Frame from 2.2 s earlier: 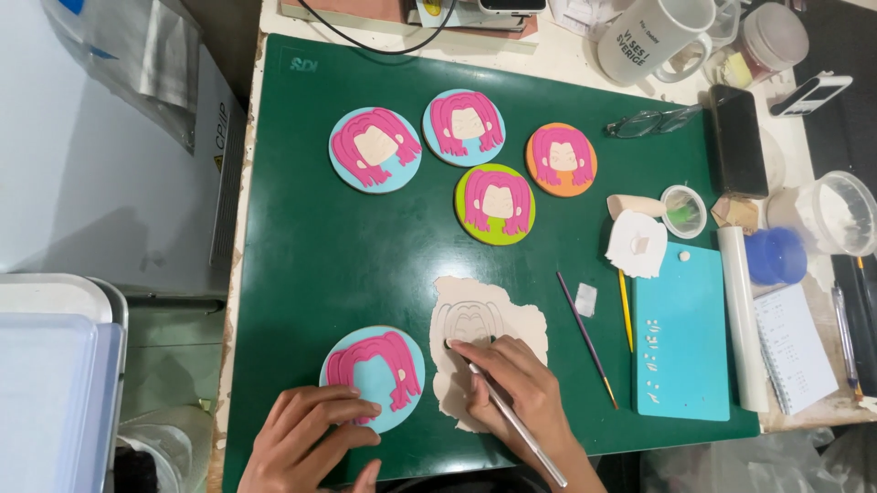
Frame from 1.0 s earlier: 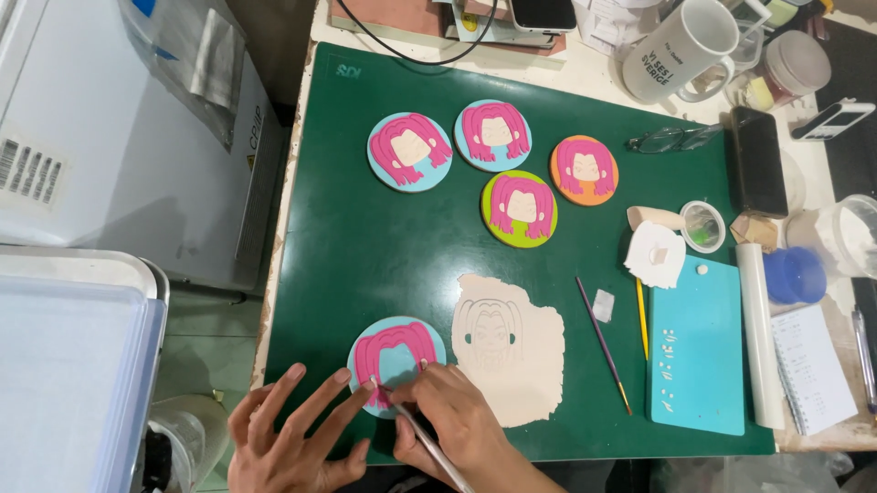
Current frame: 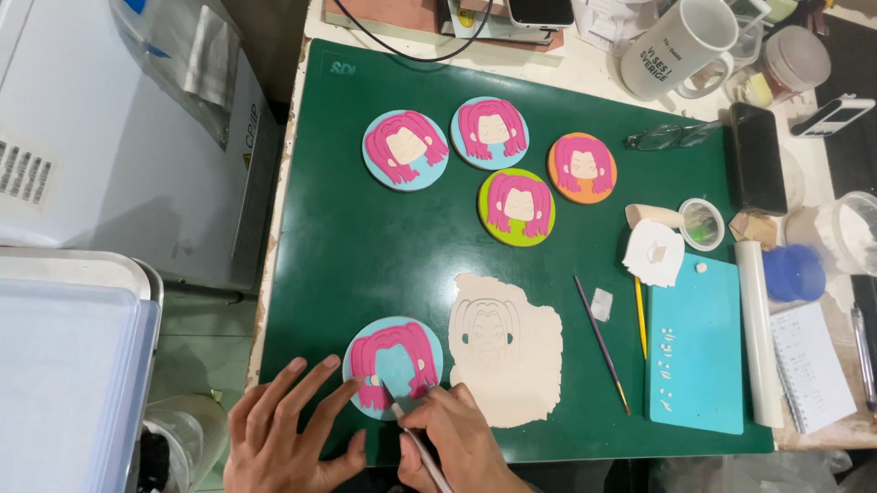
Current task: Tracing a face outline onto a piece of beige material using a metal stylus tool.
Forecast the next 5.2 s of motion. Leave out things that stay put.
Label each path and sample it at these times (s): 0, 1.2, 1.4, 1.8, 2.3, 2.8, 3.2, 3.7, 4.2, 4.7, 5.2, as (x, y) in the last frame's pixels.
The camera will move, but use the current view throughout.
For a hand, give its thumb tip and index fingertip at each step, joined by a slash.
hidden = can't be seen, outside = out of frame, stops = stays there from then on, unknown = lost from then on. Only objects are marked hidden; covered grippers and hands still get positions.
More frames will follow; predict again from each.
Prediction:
silver metal craft knife: (421, 446) (417, 447) (423, 444) (442, 441) (611, 401) (646, 395) (631, 376) (633, 364) (535, 373) (576, 340) (491, 306)
small beige ear piece: (375, 381) (372, 377) (382, 354) stops
left hand: (364, 429)/(356, 383) (364, 427)/(367, 383) (363, 432)/(371, 387) (359, 425)/(371, 385) (389, 436)/(353, 349) (412, 389)/(405, 303) (417, 382)/(428, 336) (423, 386)/(431, 337) (463, 406)/(451, 394) (431, 391)/(425, 402) (385, 370)/(370, 334)
right hand: (406, 431)/(410, 429) (401, 432)/(405, 433) (408, 434)/(413, 435) (433, 431)/(431, 431) (577, 364)/(582, 336) (605, 368)/(593, 353) (589, 363)/(583, 348) (591, 362)/(576, 352) (497, 390)/(485, 385) (535, 344)/(518, 348) (484, 339)/(472, 316)

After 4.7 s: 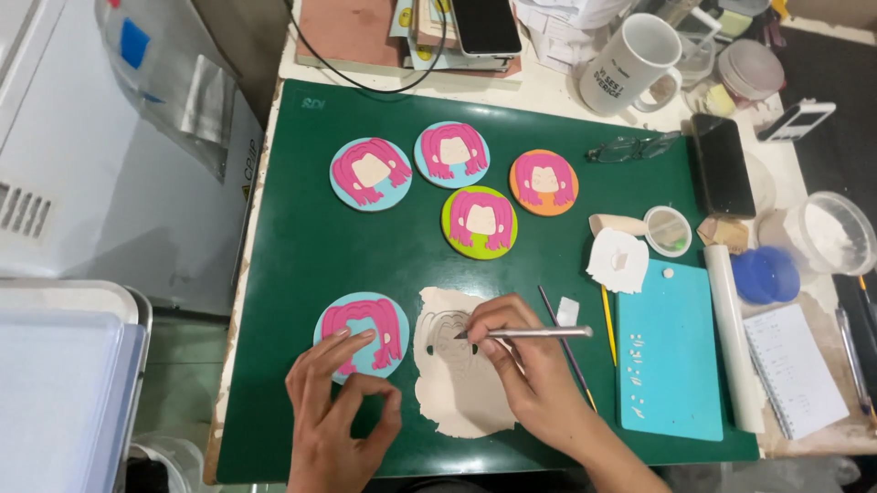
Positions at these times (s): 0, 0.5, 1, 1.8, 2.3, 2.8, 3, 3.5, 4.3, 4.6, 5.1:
silver metal craft knife: (523, 333) (452, 307) (447, 308) (454, 294) (461, 285) (470, 277) (474, 276) (481, 277) (528, 296) (519, 303) (498, 306)
left hand: (392, 389)/(386, 400) (354, 372)/(339, 338) (364, 376)/(343, 334) (364, 375)/(341, 334) (364, 373)/(343, 331) (366, 374)/(347, 333) (367, 374)/(348, 332) (367, 377)/(348, 333) (367, 365)/(348, 327) stops
right hand: (484, 338)/(470, 343) (445, 339)/(435, 318) (446, 337)/(435, 321) (447, 329)/(444, 306) (450, 323)/(453, 303) (456, 315)/(461, 300) (457, 313)/(461, 297) (461, 312)/(468, 295) (492, 314)/(503, 297) (485, 317)/(487, 300) (472, 322)/(480, 302)

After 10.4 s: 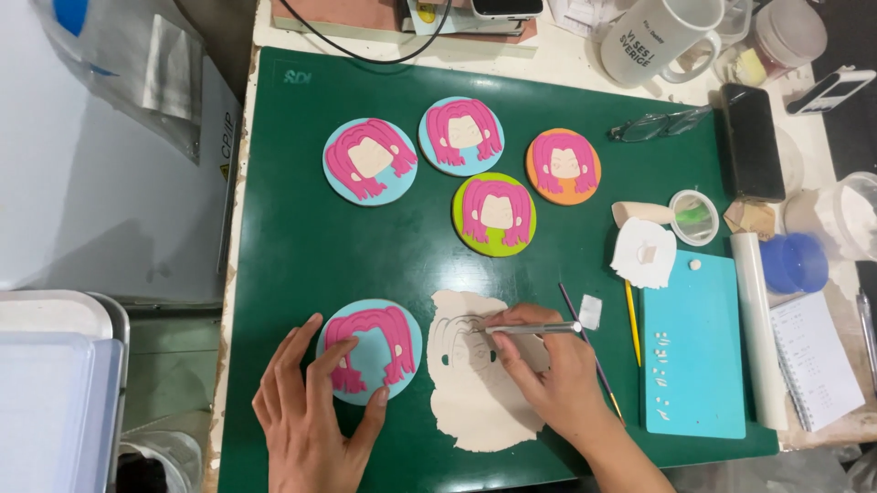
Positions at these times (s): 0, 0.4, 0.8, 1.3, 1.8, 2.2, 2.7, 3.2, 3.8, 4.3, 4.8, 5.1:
silver metal craft knife: (526, 329) (525, 330) (524, 330) (531, 331) (530, 335) (529, 336) (530, 337) (529, 338) (525, 341) (524, 345) (523, 345) (579, 361)
right hand: (499, 340)/(501, 322) (498, 342)/(503, 322) (499, 343)/(503, 326) (500, 342)/(504, 325) (500, 346)/(506, 324) (498, 349)/(508, 327) (499, 351)/(509, 331) (499, 352)/(511, 333) (498, 357)/(510, 338) (496, 362)/(508, 342) (494, 364)/(510, 350) (532, 371)/(542, 357)

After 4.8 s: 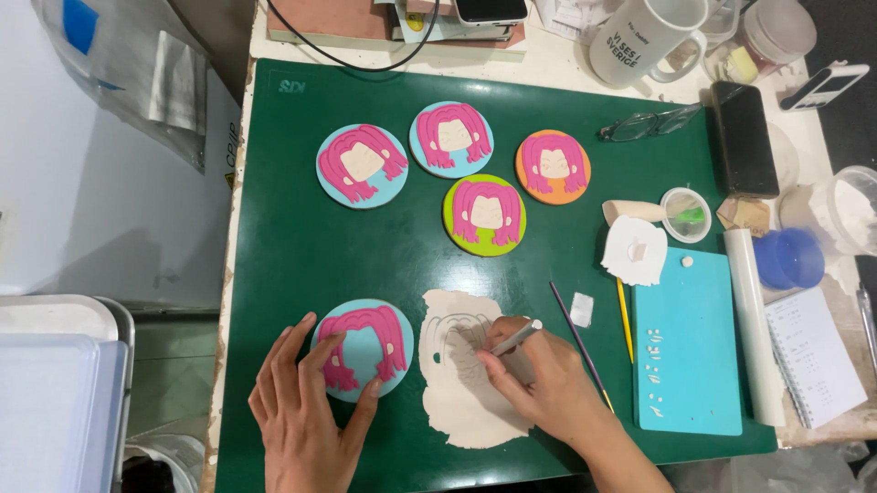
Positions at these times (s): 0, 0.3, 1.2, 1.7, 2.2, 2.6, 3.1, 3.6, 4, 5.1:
silver metal craft knife: (511, 341) (564, 355) (503, 430) (502, 428) (509, 420) (517, 414) (524, 409) (529, 406) (534, 404) (554, 385)
right hand: (483, 360)/(498, 346) (518, 365)/(528, 352) (478, 417)/(470, 399) (475, 416)/(466, 396) (481, 410)/(472, 398) (489, 403)/(477, 395) (497, 401)/(485, 393) (502, 400)/(492, 388) (506, 396)/(496, 386) (531, 384)/(524, 379)

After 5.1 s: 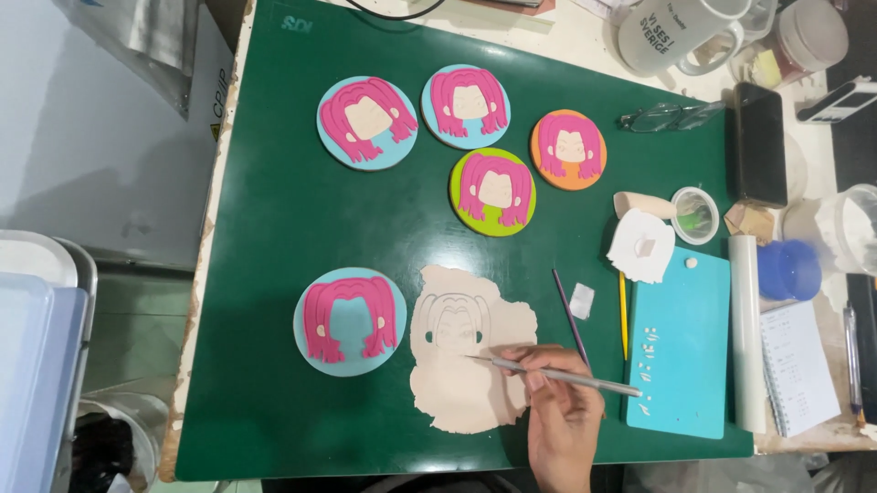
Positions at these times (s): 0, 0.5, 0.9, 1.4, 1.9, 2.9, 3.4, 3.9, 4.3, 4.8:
silver metal craft knife: (555, 374) (550, 372) (547, 373) (557, 385) (538, 381) (540, 378) (546, 375) (551, 372) stops
right hand: (531, 371)/(523, 365) (527, 365)/(517, 362) (522, 365)/(513, 363) (525, 370)/(517, 365) (505, 371)/(499, 363) (508, 366)/(500, 361) (514, 364)/(506, 362) (520, 361)/(510, 358) (524, 359)/(515, 356) (527, 357)/(516, 352)

